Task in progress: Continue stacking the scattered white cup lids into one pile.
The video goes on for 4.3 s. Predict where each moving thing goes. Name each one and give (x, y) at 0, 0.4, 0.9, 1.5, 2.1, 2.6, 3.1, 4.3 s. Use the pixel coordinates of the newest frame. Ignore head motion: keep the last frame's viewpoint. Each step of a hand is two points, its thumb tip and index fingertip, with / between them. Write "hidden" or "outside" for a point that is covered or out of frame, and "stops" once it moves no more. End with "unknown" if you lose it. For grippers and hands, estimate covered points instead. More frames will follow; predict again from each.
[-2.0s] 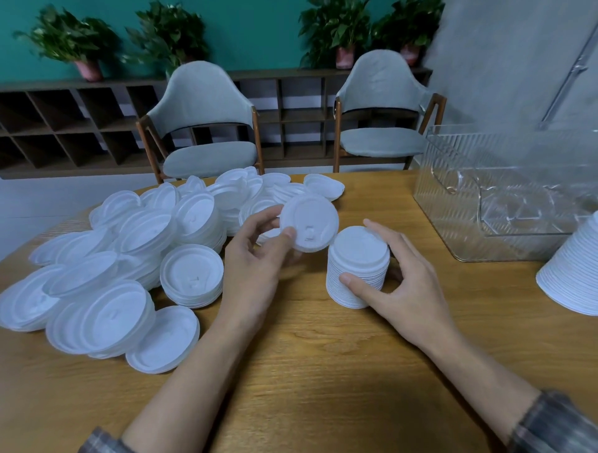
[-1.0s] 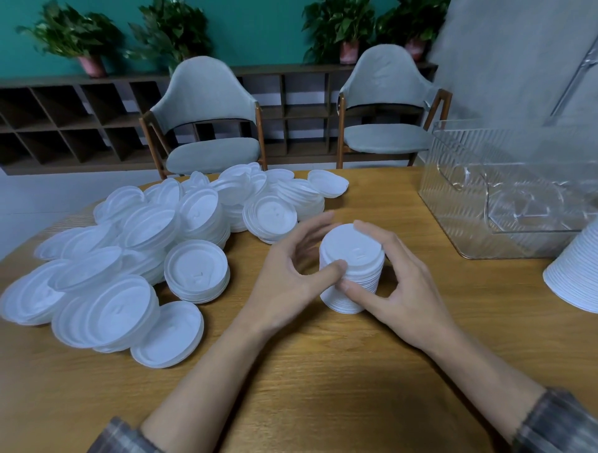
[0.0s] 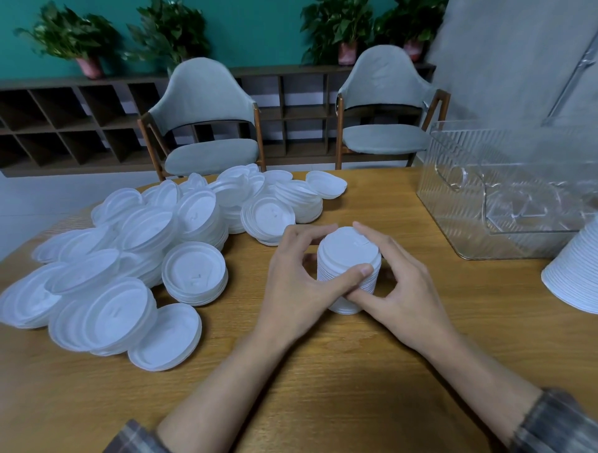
tall stack of white cup lids: (349, 270) (355, 266) (357, 266) (356, 265) (354, 273) (349, 270) (350, 269) (376, 254)
white cup lid: (273, 217) (273, 217) (271, 227) (301, 240) (338, 235) (349, 243) (352, 246) (377, 235)
left hand: (365, 268)/(340, 228) (306, 247)/(302, 225) (289, 262)/(286, 242) (298, 256)/(294, 258) (302, 231)/(307, 213) (322, 240)/(335, 227) (357, 260)/(340, 227) (319, 257)/(324, 232)
right hand: (342, 289)/(354, 228) (342, 282)/(359, 223) (344, 281)/(361, 222) (343, 282)/(361, 223) (343, 280)/(365, 213) (340, 282)/(356, 222) (343, 288)/(359, 226) (356, 274)/(384, 212)

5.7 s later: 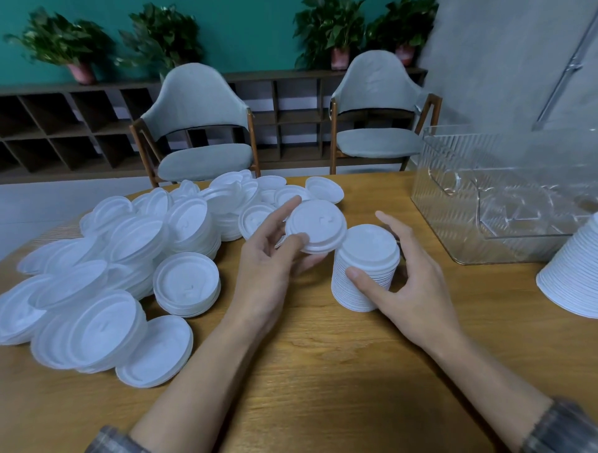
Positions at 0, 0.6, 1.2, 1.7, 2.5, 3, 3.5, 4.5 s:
white cup lid: (316, 225) (339, 233) (356, 246) (362, 245) (362, 245) (362, 245) hidden hidden
white cup lid: (257, 220) (257, 220) (257, 220) (257, 220) (285, 236) (322, 223) (354, 243) (362, 244)
left hand: (306, 237)/(303, 202) (336, 247)/(323, 216) (357, 260)/(341, 231) (311, 246)/(308, 229) (292, 252)/(289, 241) (298, 224)/(298, 208) (354, 259)/(338, 223) (281, 262)/(289, 243)
right hand: (351, 276)/(375, 216) (343, 280)/(366, 216) (345, 282)/(363, 220) (341, 284)/(362, 226) (344, 285)/(364, 226) (347, 278)/(365, 224) (346, 281)/(365, 221) (346, 283)/(366, 226)

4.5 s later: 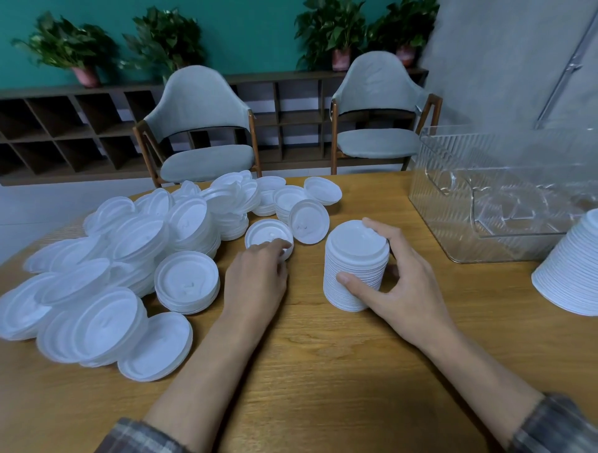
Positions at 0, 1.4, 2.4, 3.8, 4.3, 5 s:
white cup lid: (269, 236) (344, 239) (347, 243) (355, 239) hidden hidden
white cup lid: hidden (270, 244) (270, 244) (297, 208) (348, 232) (356, 237)
left hand: (279, 260)/(287, 242) (338, 237)/(337, 220) (348, 256)/(337, 220) (287, 219)/(271, 197) (332, 234)/(328, 217) (300, 267)/(297, 247)
right hand: (341, 280)/(361, 225) (337, 279)/(355, 222) (328, 292)/(352, 226) (343, 273)/(359, 224) (339, 275)/(364, 210) (338, 282)/(362, 225)

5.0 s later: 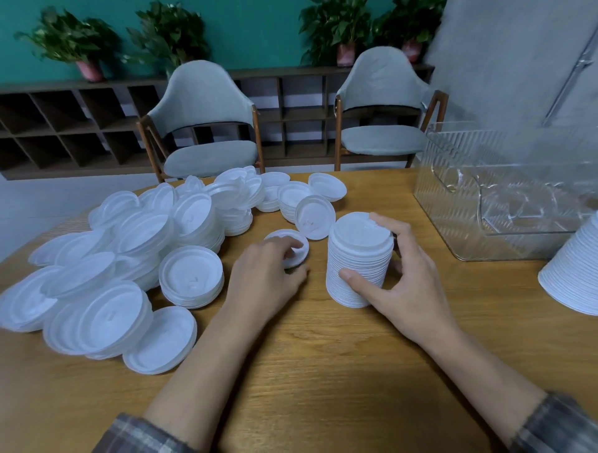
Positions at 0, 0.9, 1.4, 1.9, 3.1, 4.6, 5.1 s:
tall stack of white cup lids: (359, 260) (356, 264) (353, 262) (352, 262) (375, 251) (365, 258) (364, 257)
white cup lid: (289, 248) (345, 222) (352, 233) (354, 235) (379, 224) hidden hidden
white cup lid: (315, 217) (315, 217) (315, 217) (315, 217) (307, 233) (360, 224) (365, 224)
left hand: (304, 263)/(302, 243) (324, 231)/(327, 200) (350, 238)/(345, 213) (357, 244)/(347, 212) (321, 259)/(309, 253) (359, 241)/(346, 209) (370, 244)/(349, 209)
right hand: (343, 278)/(368, 221) (346, 270)/(379, 202) (343, 270)/(366, 214) (344, 273)/(368, 220) (351, 275)/(392, 213) (357, 257)/(384, 207) (354, 262)/(384, 203)

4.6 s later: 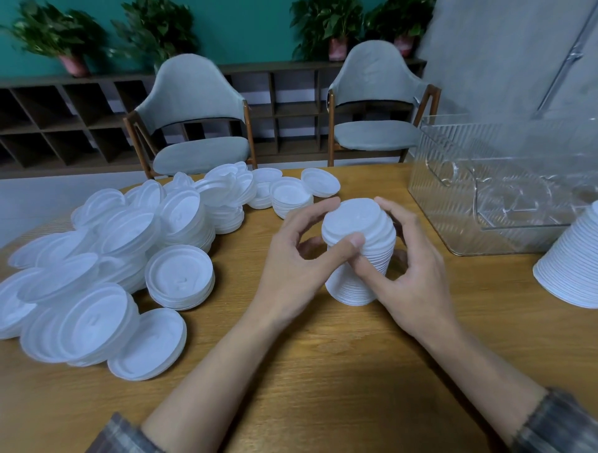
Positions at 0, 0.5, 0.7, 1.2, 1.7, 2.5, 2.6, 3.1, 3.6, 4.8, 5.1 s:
tall stack of white cup lids: (360, 254) (358, 253) (358, 253) (357, 255) (378, 241) (377, 245) (377, 246) (374, 246) (364, 256) (358, 255) (358, 255)
white cup lid: (354, 219) (360, 219) (359, 220) (359, 223) (382, 216) (382, 216) (382, 216) (382, 216) (382, 216) hidden hidden
white cup lid: (291, 191) (291, 191) (291, 191) (291, 191) (292, 191) (295, 220) (297, 222) (301, 204) (343, 200) (360, 223) (360, 225)
short stack of white cup lids: (291, 198) (291, 198) (291, 198) (291, 198) (296, 201) (298, 231) (300, 235) (292, 234) stops
left hand: (354, 237)/(339, 204) (364, 239)/(343, 204) (367, 242)/(344, 205) (362, 243)/(339, 208) (298, 232)/(298, 202) (300, 240)/(297, 228) (311, 236)/(297, 223) (303, 209)/(302, 205) (322, 210)/(319, 186) (359, 240)/(341, 210) (364, 245)/(342, 215)
right hand: (352, 254)/(378, 201) (348, 259)/(378, 197) (350, 260)/(375, 204) (336, 279)/(369, 209) (357, 256)/(398, 197) (354, 263)/(395, 202) (354, 265)/(394, 203) (352, 262)/(392, 201) (361, 251)/(392, 197) (355, 258)/(375, 200) (339, 279)/(381, 198)

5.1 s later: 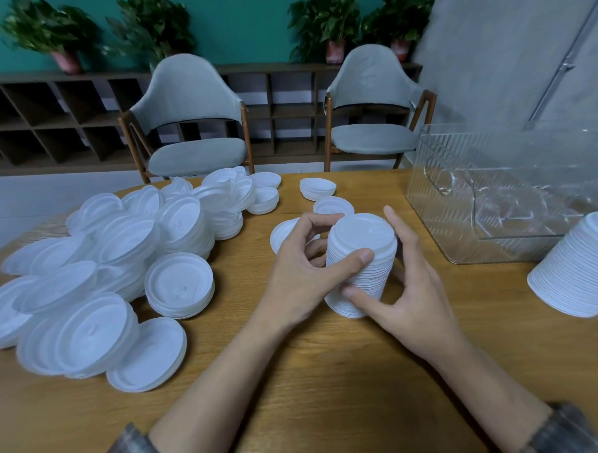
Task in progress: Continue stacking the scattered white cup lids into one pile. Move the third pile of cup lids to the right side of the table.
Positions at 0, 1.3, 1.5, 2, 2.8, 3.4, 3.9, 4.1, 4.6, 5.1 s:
tall stack of white cup lids: (360, 265) (497, 270) (517, 265) (524, 264) stops
white cup lid: (363, 236) (519, 238) (539, 234) (549, 231) stops
white cup lid: (285, 233) (285, 233) (285, 233) (285, 233) (285, 233) (298, 230) (315, 223) (338, 237) (348, 270) (345, 272)
left hand: (366, 256)/(344, 225) (360, 283)/(360, 296) (365, 281)/(362, 297) (365, 279)/(363, 298) (337, 268)/(342, 267) (299, 255)/(306, 240) (309, 236)/(304, 222) (315, 239)/(314, 229) (297, 259)/(302, 238) (295, 231)/(292, 215)
right hand: (342, 290)/(383, 209) (458, 314)/(560, 231) (476, 305)/(587, 225) (482, 304)/outside (460, 334)/(467, 305) (344, 269)/(343, 248) (336, 265)/(352, 207) (334, 271)/(351, 209) (337, 293)/(348, 252) (341, 291)/(345, 243)

